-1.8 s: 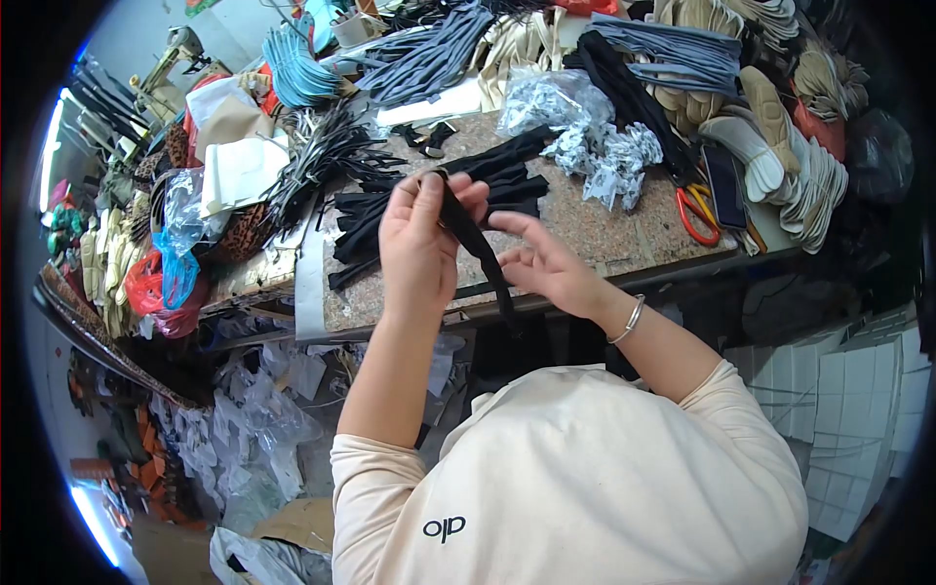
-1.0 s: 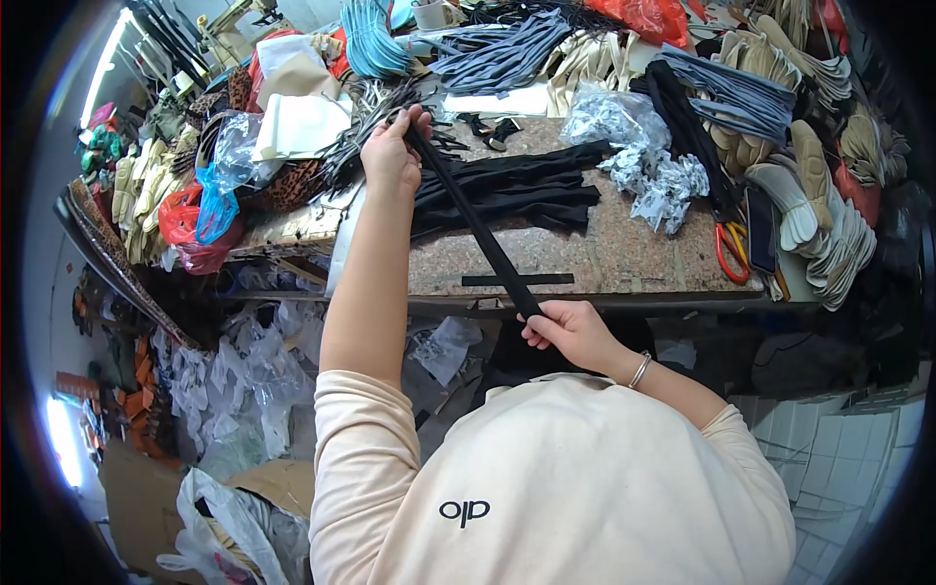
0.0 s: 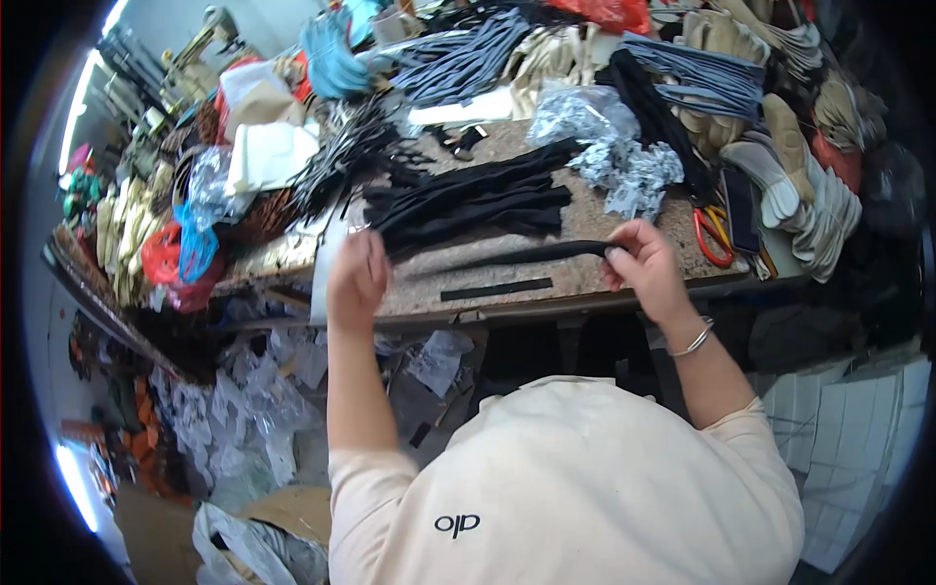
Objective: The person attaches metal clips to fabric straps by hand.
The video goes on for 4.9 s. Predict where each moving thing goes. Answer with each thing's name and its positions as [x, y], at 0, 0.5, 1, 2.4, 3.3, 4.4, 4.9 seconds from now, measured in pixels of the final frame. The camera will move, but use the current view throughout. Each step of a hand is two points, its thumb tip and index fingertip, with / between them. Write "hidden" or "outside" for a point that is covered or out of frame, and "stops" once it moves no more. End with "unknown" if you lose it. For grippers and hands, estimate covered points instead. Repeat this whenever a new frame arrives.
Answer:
black fabric strap with gold clip: [512, 256] [551, 292] [548, 293] [528, 196] [520, 198] [619, 197] [601, 218]
left hand: [367, 254]/[371, 239] [566, 309]/[567, 286] [557, 303]/[560, 303] [486, 87]/[491, 88] [419, 81]/[422, 76] [605, 205]/[605, 204] [596, 216]/[595, 211]
right hand: [609, 258]/[604, 250] [576, 284]/[571, 276] [560, 298]/[556, 289] [531, 281]/[516, 264] [613, 316]/[613, 310] [636, 174]/[626, 143] [611, 171]/[597, 171]

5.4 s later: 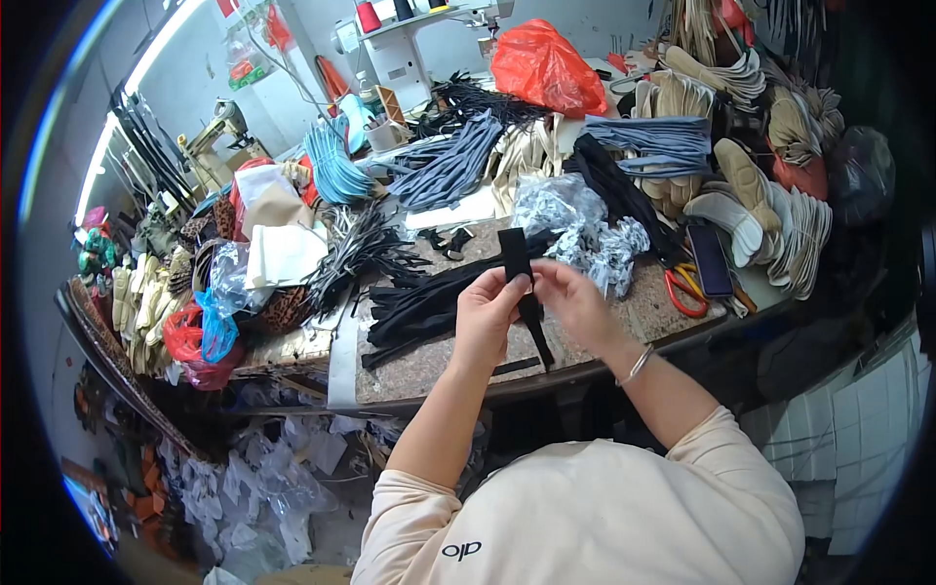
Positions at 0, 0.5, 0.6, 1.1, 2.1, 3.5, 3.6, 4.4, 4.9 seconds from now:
black fabric strap with gold clip: [524, 292] [536, 299] [536, 293] [539, 278] [494, 282] [523, 296] [524, 295] [544, 284] [545, 291]
left hand: [518, 284]/[520, 274] [534, 297]/[534, 294] [532, 296]/[530, 295] [537, 288]/[529, 291] [474, 244]/[478, 240] [517, 300]/[515, 284] [521, 301]/[523, 287] [531, 316]/[535, 297] [530, 315]/[537, 300]
right hand: [537, 279]/[528, 267] [545, 259]/[538, 262] [547, 256]/[542, 258] [543, 243]/[542, 251] [527, 340]/[523, 337] [535, 303]/[528, 288] [537, 304]/[528, 283] [540, 311]/[538, 302] [544, 309]/[539, 304]

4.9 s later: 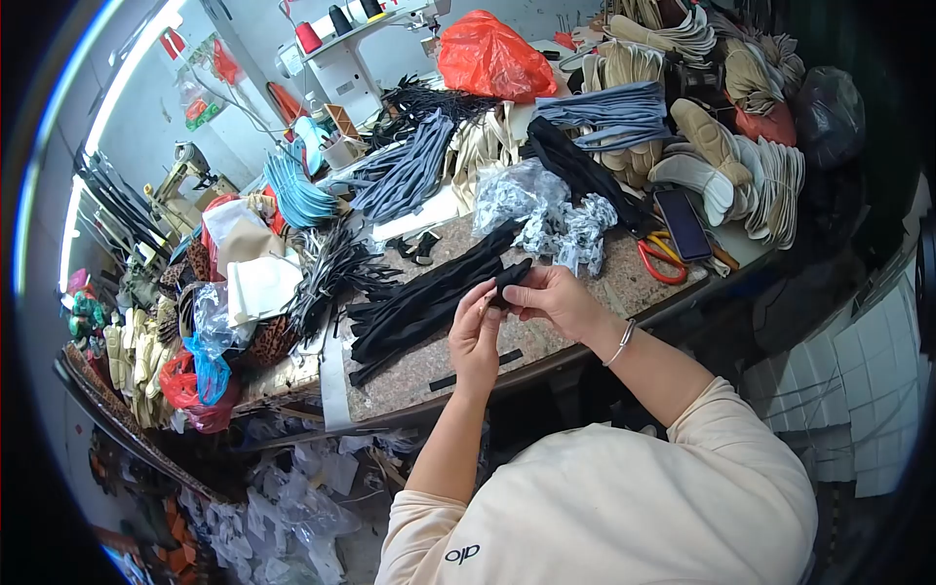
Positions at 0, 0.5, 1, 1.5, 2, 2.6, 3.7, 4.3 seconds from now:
black fabric strap with gold clip: [509, 282] [509, 285] [509, 291] [510, 293] [522, 320] [526, 305] [505, 290] [515, 299]
left hand: [497, 309]/[502, 293] [499, 308]/[503, 296] [505, 315]/[507, 305] [510, 315]/[510, 312] [518, 333]/[513, 336] [522, 326]/[515, 309] [490, 309]/[487, 296] [495, 318]/[494, 304]
right hand: [510, 301]/[504, 297] [520, 296]/[513, 290] [523, 299]/[520, 295] [528, 292]/[529, 292] [533, 303]/[541, 299] [538, 294]/[547, 293] [520, 296]/[519, 278] [511, 316]/[507, 298]

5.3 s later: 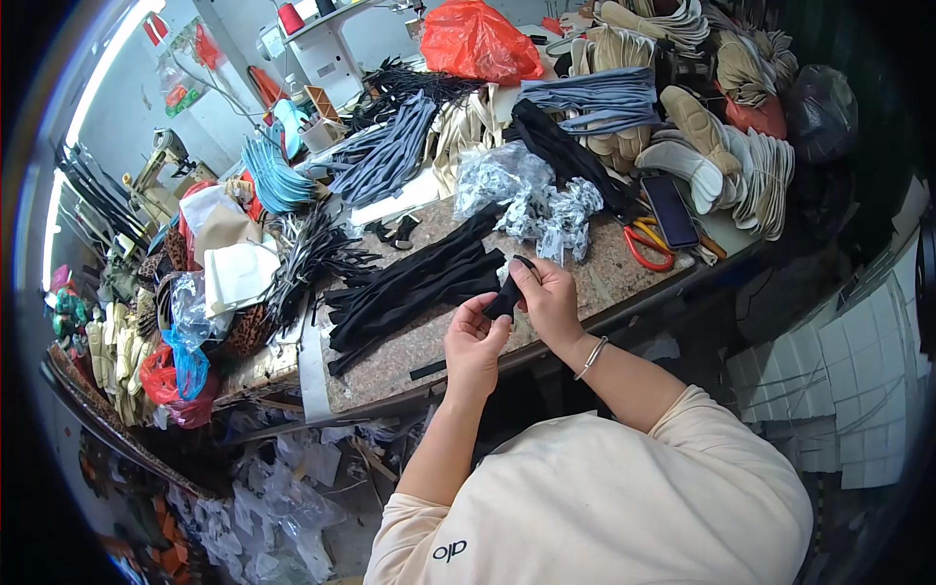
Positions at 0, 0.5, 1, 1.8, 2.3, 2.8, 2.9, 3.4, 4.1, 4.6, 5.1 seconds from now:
black fabric strap with gold clip: [507, 292] [486, 284] [496, 291] [490, 288] [492, 292] [492, 284] [486, 284] [485, 277] [492, 278] [494, 283] [495, 295]
left hand: [502, 316]/[490, 295] [461, 296]/[463, 289] [464, 299]/[468, 299] [477, 308]/[481, 299] [483, 314]/[491, 313] [472, 307]/[477, 310] [467, 300]/[471, 305] [466, 282]/[471, 283] [476, 284]/[470, 271] [474, 293]/[464, 280] [479, 303]/[474, 291]
right hand: [511, 270]/[519, 293] [495, 287]/[496, 289] [483, 305]/[483, 287] [497, 284]/[496, 278] [497, 277]/[501, 280] [505, 271]/[509, 271] [506, 275]/[508, 273] [497, 271]/[497, 266] [491, 277]/[488, 269] [508, 271]/[510, 274] [514, 275]/[514, 277]

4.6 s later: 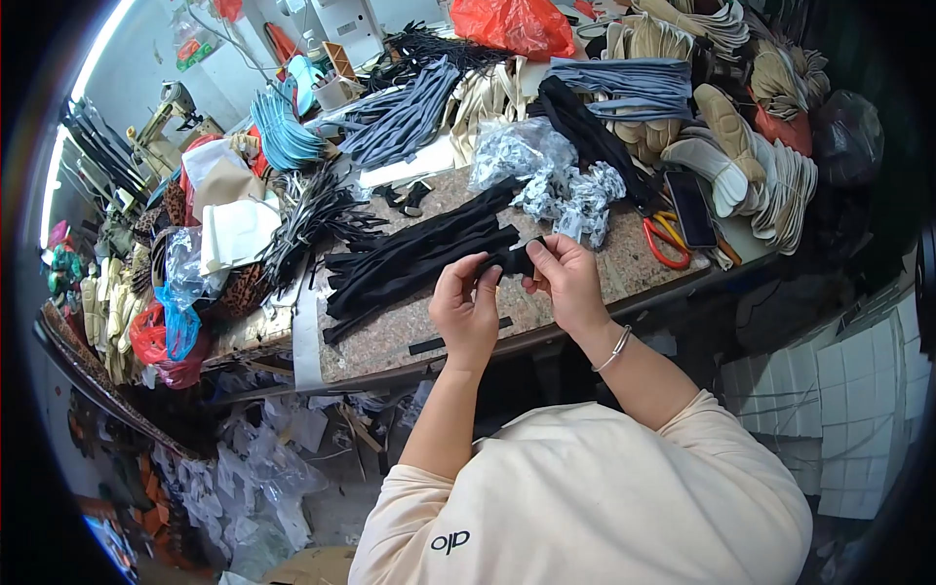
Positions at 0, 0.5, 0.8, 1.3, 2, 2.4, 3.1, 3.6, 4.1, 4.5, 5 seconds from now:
black fabric strap with gold clip: [510, 262] [509, 274] [502, 267] [499, 273] [501, 268] [509, 262] [449, 225] [411, 202] stops
crumpled white wrapping paper: hidden hidden hidden hidden hidden hidden hidden [572, 227] [572, 219] [544, 237] [603, 314]
left hand: [489, 271]/[480, 256] [493, 281]/[487, 268] [495, 269]/[490, 262] [480, 269]/[485, 268] [473, 275]/[475, 270] [480, 278]/[478, 265] [426, 237]/[421, 229] [478, 250]/[478, 235] [515, 299]/[516, 268] [538, 269]/[520, 239] [534, 283]/[534, 263]
right hand: [528, 250]/[529, 254] [533, 255]/[532, 257] [522, 268]/[521, 257] [523, 277]/[530, 240] [531, 273]/[537, 237] [535, 269]/[534, 233] [533, 269]/[539, 238] [539, 285]/[537, 274] [588, 217]/[591, 213] [575, 240]/[574, 231] [618, 304]/[616, 295]

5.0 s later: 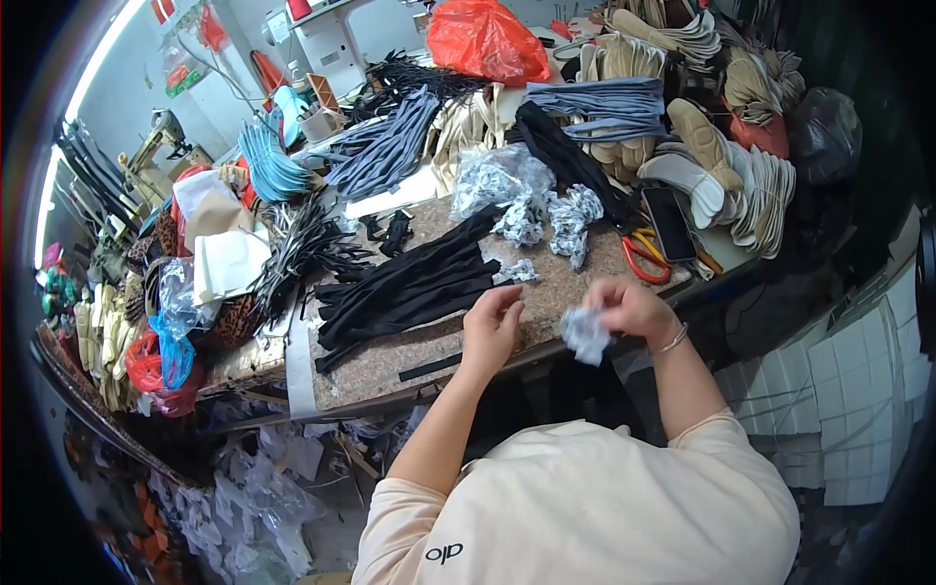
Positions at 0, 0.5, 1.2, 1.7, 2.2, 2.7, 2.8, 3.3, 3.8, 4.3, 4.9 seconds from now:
small gold metal clip: [515, 271] [513, 259] [528, 307] [479, 291] [527, 327] [534, 330] [534, 329] [528, 336] [520, 344] [525, 324] [557, 293]
small white clip wrapper: hidden hidden [533, 299] [498, 397] hidden hidden hidden hidden hidden hidden hidden
left hand: [518, 307]/[517, 287] [528, 280]/[534, 260] [522, 315]/[520, 297] [477, 307]/[482, 294] [523, 328]/[507, 302] [532, 340]/[527, 321] [532, 338]/[527, 321] [526, 345]/[525, 329] [510, 350]/[514, 334] [499, 333]/[499, 316] [506, 296]/[500, 286]
right hand: [600, 323]/[597, 314] [555, 292]/[555, 286] [532, 302]/[532, 301] [528, 342]/[520, 336] [527, 320]/[519, 321] [533, 322]/[532, 328] [533, 320]/[534, 325] [537, 338]/[531, 334] [528, 330]/[520, 330] [535, 316]/[525, 309] [566, 293]/[560, 280]

